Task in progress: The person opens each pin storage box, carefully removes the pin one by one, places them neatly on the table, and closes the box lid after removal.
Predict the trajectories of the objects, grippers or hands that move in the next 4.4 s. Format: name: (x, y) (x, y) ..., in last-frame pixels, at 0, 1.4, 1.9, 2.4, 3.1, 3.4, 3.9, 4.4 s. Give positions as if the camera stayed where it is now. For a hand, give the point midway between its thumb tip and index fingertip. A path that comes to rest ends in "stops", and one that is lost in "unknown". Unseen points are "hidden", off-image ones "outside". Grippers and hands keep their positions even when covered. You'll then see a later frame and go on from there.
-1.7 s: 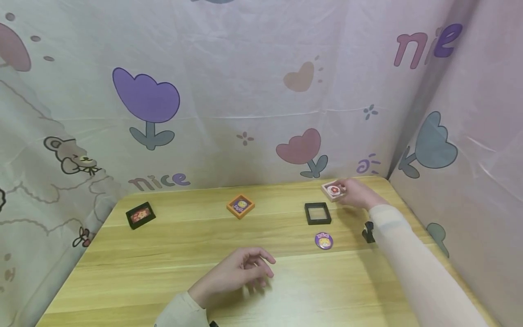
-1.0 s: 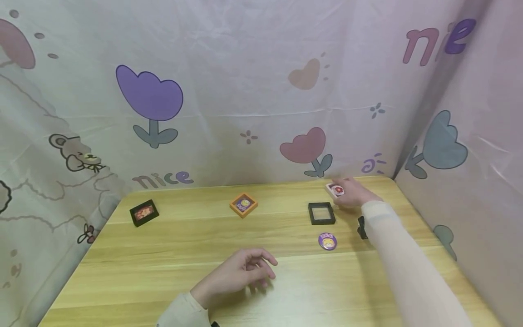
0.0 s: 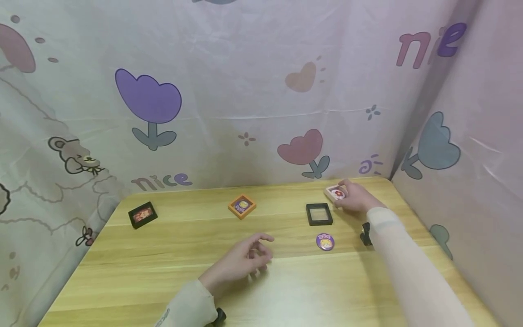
pale pink square pin box: (336, 193) (292, 212) (273, 228) (264, 244) (262, 251) (262, 252) stops
round white pin with red flower: (337, 193) (292, 211) (273, 228) (264, 244) (262, 251) (262, 253) stops
left hand: (267, 252) (255, 218) (252, 235) (253, 249) (253, 257) stops
right hand: (333, 195) (289, 213) (270, 231) (262, 248) (259, 254) (257, 256) (257, 264) (264, 268)

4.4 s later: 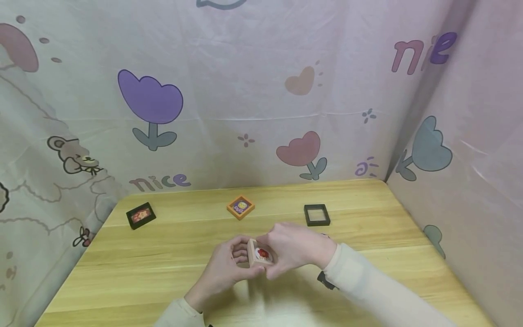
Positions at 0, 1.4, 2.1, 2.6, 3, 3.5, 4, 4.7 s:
left hand: (255, 260) (252, 258) (247, 251) (250, 252) (250, 251) (249, 250) (248, 251) (249, 246)
right hand: (264, 266) (264, 266) (253, 254) (254, 254) (253, 251) (252, 242) (254, 231) (257, 223)

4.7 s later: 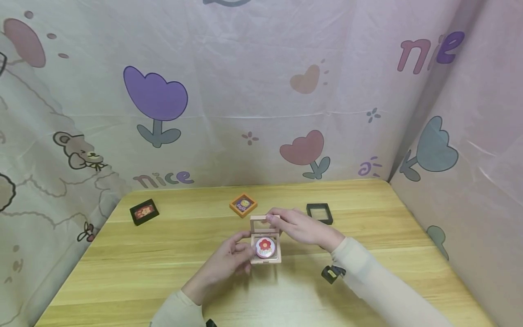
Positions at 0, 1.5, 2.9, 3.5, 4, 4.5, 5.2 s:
pale pink square pin box: (266, 242) (263, 246) (254, 235) stops
round white pin with red flower: (265, 247) (262, 253) (255, 241) (256, 242) (256, 243) stops
left hand: (251, 244) (247, 243) (238, 235) stops
right hand: (260, 221) (258, 227) (255, 242) (248, 248) (246, 248) stops

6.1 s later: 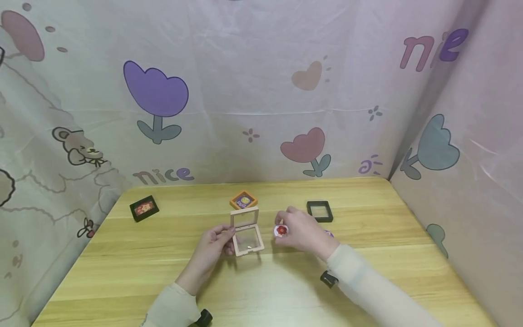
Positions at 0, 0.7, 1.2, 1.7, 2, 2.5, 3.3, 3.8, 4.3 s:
pale pink square pin box: (247, 233) (247, 235) (248, 235) (248, 236) (249, 237) (249, 237) (252, 236) (255, 240) (257, 243)
left hand: (229, 233) (229, 233) (229, 234) (230, 235) (231, 236) (231, 235) (234, 235) (238, 238) (241, 241)
right hand: (272, 235) (269, 237) (268, 240) (269, 241) (269, 242) (270, 242) (274, 218) (264, 222) (259, 223)

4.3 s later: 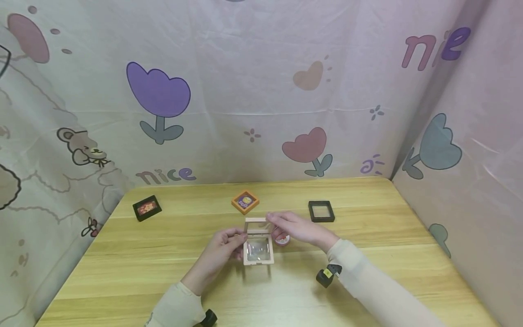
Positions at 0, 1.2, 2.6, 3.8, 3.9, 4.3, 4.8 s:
right hand: (261, 223) (262, 217) (259, 225) (257, 235) (257, 235) (258, 238) (257, 240)

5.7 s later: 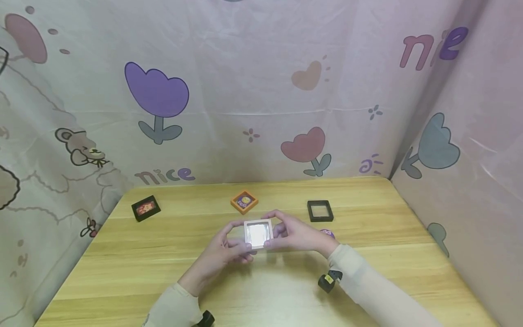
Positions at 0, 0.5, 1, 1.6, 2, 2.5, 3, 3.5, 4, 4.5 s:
pale pink square pin box: (258, 234) (259, 236) (262, 239) (268, 224) (274, 211) stops
right hand: (258, 234) (257, 237) (254, 243) (262, 228) (270, 213) stops

